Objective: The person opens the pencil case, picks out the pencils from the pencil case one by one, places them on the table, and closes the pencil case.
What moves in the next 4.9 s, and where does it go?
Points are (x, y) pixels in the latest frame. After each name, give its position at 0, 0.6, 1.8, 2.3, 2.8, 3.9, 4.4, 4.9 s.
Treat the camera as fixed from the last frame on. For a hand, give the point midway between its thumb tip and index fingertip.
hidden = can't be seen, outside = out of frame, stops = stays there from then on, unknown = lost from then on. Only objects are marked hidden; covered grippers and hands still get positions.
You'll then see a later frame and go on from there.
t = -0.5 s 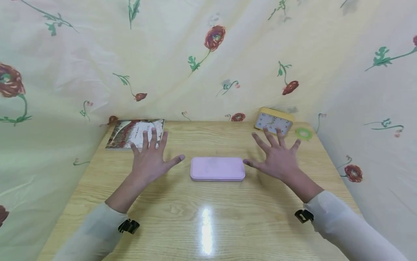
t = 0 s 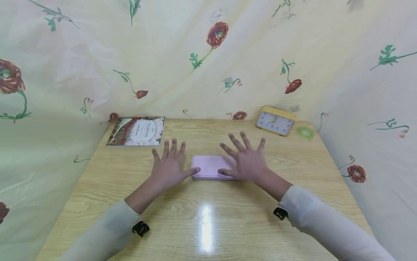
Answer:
left hand: (198, 155) (204, 169) stops
right hand: (226, 157) (219, 170) stops

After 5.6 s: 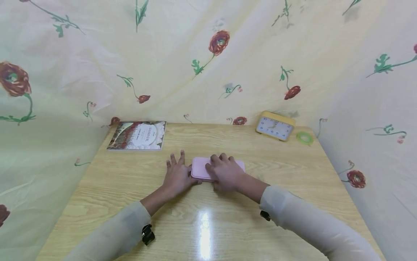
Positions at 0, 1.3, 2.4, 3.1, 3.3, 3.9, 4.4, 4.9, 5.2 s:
left hand: (205, 172) (205, 169) (205, 165) (208, 162) (208, 162) stops
right hand: (218, 176) (222, 162) (225, 150) (224, 160) (223, 160) (221, 162) (224, 162) stops

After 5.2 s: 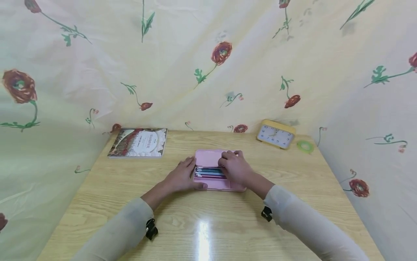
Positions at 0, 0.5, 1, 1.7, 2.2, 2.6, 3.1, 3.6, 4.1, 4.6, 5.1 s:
red pencil: (220, 167) (238, 162) (265, 165) (269, 169) stops
dark blue pencil: hidden hidden hidden hidden hidden hidden hidden (220, 169) (220, 168) (221, 167) (234, 163)
right hand: (227, 169) (246, 164) (273, 167) (276, 170) (275, 170) (250, 169) (241, 173) (239, 172) (226, 170) (224, 168) (240, 165)

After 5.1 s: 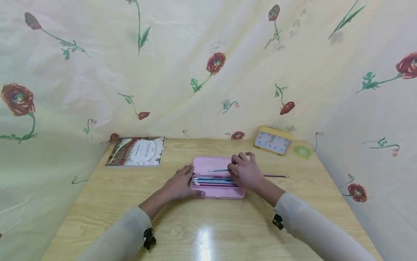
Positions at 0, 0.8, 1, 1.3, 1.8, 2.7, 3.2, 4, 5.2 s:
dark blue pencil: (231, 170) (264, 174) stops
right hand: (237, 172) (271, 176) (273, 177) (273, 178) (270, 177) (250, 174) (238, 179) (235, 179) (218, 177)

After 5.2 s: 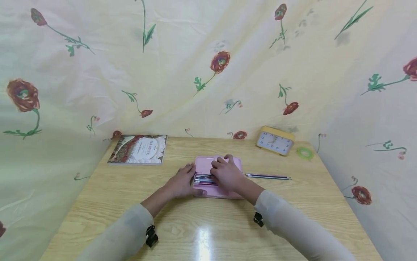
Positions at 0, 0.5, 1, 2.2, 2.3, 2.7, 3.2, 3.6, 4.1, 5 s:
teal pencil: (220, 175) (233, 169) (250, 169) (267, 175) stops
right hand: (220, 176) (233, 172) (253, 171) (272, 178) (272, 178) (270, 177) (266, 175) (250, 176) (238, 184) (237, 184)

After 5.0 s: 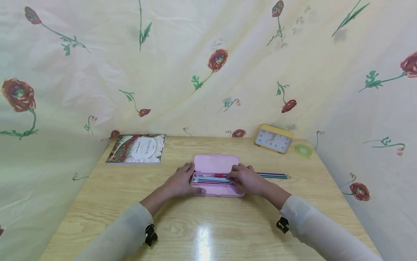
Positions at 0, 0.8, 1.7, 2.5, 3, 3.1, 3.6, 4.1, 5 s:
light blue pencil: (216, 179) (216, 178) (217, 176) (241, 172) (262, 173) (265, 174) (267, 176) stops
right hand: (235, 183) (221, 181) (219, 176) (243, 174) (266, 175) (268, 176) (270, 177) (270, 177) (241, 181)

